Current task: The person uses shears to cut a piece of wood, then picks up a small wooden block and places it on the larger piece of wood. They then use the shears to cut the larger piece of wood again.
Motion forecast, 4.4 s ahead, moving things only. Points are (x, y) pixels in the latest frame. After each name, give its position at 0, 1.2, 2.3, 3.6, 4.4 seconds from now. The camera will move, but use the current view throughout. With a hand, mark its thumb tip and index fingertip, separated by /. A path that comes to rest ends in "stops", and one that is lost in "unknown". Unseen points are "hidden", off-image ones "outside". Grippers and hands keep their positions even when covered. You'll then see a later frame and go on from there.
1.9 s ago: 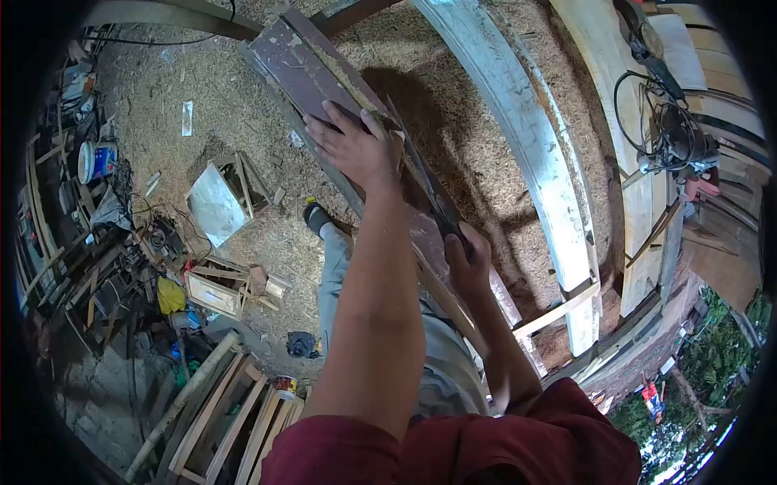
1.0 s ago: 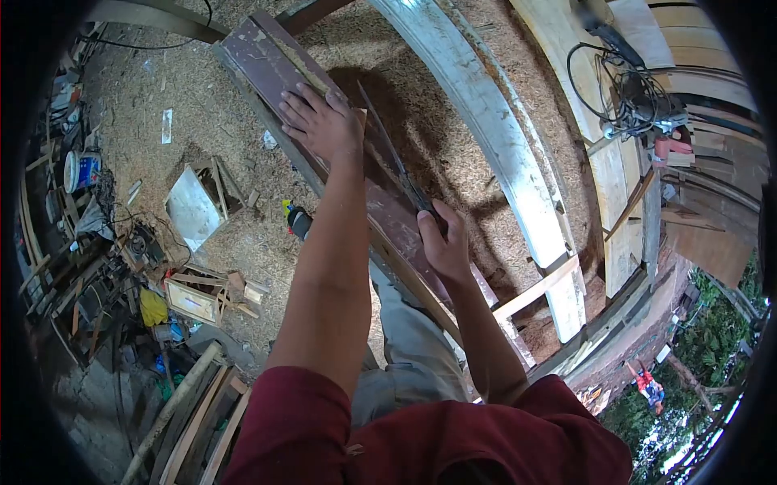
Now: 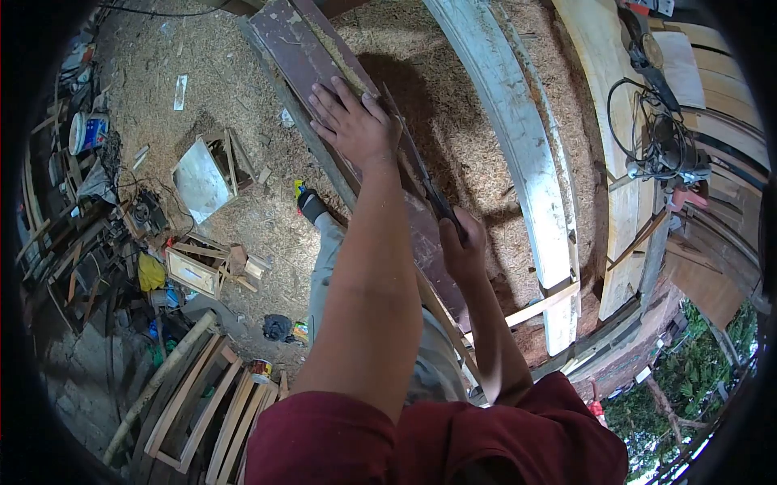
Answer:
hand saw with black handle: (425, 177) (422, 163) (424, 151) (426, 181) (423, 174)
right hand: (440, 221)/(446, 228) (432, 203)/(440, 209) (433, 190)/(438, 199) (440, 230)/(444, 231) (442, 209)/(443, 218)

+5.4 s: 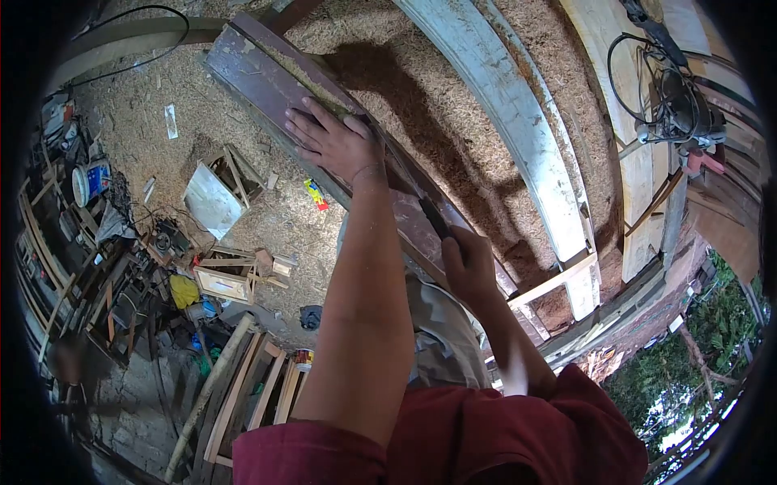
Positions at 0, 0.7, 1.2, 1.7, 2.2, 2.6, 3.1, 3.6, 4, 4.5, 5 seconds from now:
hand saw with black handle: (419, 194) (418, 192) (405, 172) (412, 188) (416, 189) (409, 174) (407, 174) (416, 190) (414, 190) (403, 165) (418, 195)
right hand: (439, 242)/(444, 245) (438, 236)/(441, 240) (420, 214)/(427, 215) (429, 221)/(434, 231) (428, 223)/(436, 231) (421, 206)/(427, 214) (421, 211)/(431, 219) (435, 231)/(444, 240) (424, 226)/(434, 229) (420, 206)/(423, 206) (435, 229)/(443, 237)

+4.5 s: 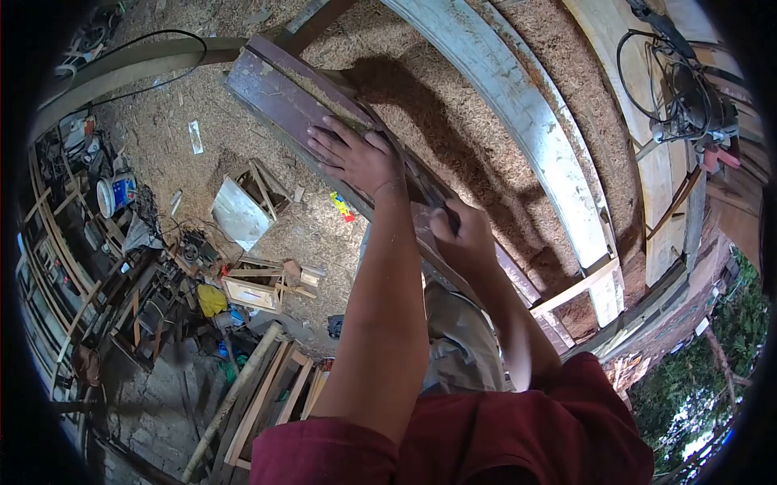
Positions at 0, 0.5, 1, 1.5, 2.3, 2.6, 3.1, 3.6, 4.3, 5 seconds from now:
hand saw with black handle: (421, 179) (436, 207) (423, 185) (433, 203) (436, 208) (434, 207) (419, 181) (432, 199) stops
right hand: (439, 218)/(442, 218) (453, 240)/(462, 247) (434, 218)/(443, 225) (447, 237)/(455, 246) (454, 244)/(457, 247) (450, 244)/(453, 241) (437, 218)/(446, 229) (443, 235)/(453, 243) stops

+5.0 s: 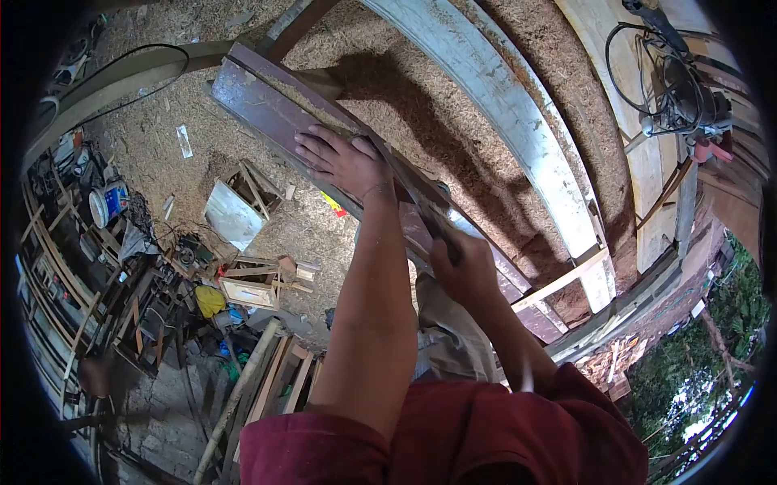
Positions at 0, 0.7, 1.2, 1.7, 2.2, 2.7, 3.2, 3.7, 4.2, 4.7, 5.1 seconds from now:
hand saw with black handle: (420, 206) (419, 180) (413, 180) (415, 189) (413, 196) (405, 187) (422, 216) (417, 198) (427, 220) (422, 208) (414, 191)
left hand: (352, 134)/(308, 126) (363, 140)/(321, 120) (363, 137)/(325, 117) (357, 134)/(326, 120) (357, 140)/(314, 140) stops
right hand: (432, 243)/(442, 247) (432, 219)/(436, 230) (422, 215)/(422, 228) (419, 222)/(414, 233) (416, 225)/(416, 232) (417, 218)/(420, 226) (438, 251)/(436, 262) (434, 241)/(434, 250) (448, 269)/(447, 282) (436, 252)/(436, 261) (430, 230)/(430, 243)

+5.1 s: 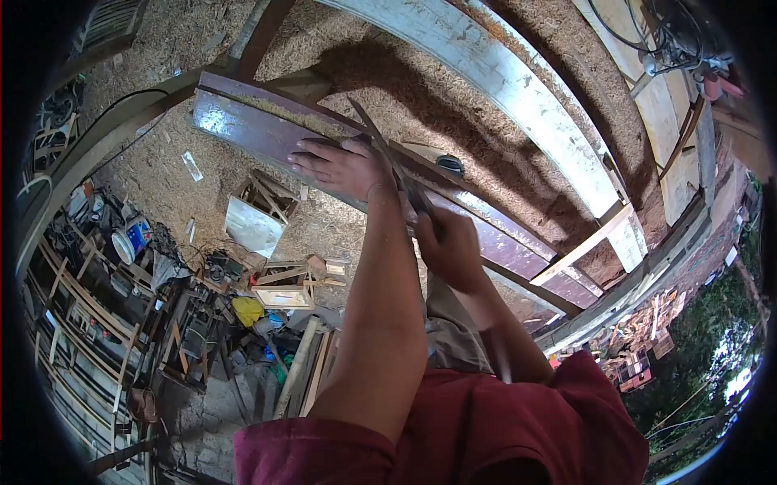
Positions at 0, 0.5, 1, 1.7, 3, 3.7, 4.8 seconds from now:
hand saw with black handle: (402, 177) (411, 190) (411, 190) (413, 191) (415, 195) stops
right hand: (425, 215)/(429, 228) (437, 238)/(439, 247) (436, 229)/(440, 240) (438, 230)/(438, 238) (438, 240)/(441, 254) (441, 239)/(437, 237) (444, 247)/(445, 258)

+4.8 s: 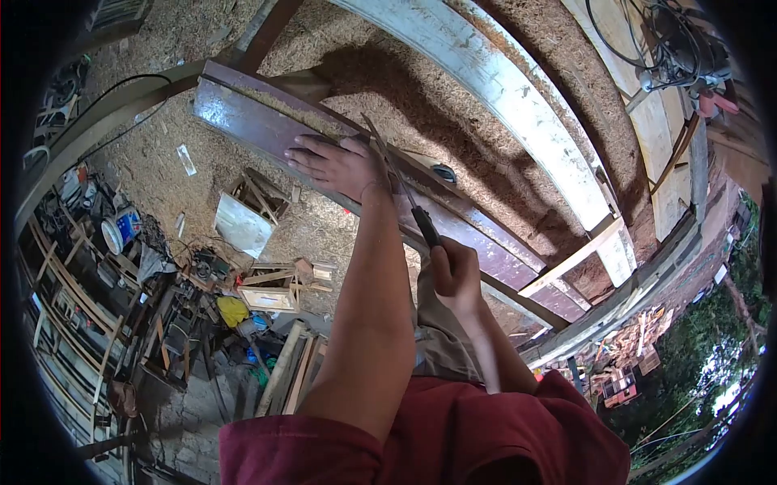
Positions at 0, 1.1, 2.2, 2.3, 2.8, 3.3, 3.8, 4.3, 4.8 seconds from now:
hand saw with black handle: (410, 200) (408, 196) (401, 177) (401, 177) (408, 197) (400, 177) (409, 198) (399, 176) (412, 204)
right hand: (435, 250)/(436, 261) (430, 242)/(431, 251) (422, 214)/(423, 223) (421, 216)/(420, 226) (431, 244)/(431, 251) (421, 211)/(423, 225) (432, 243)/(434, 251) (416, 208)/(418, 215) (431, 246)/(432, 257)

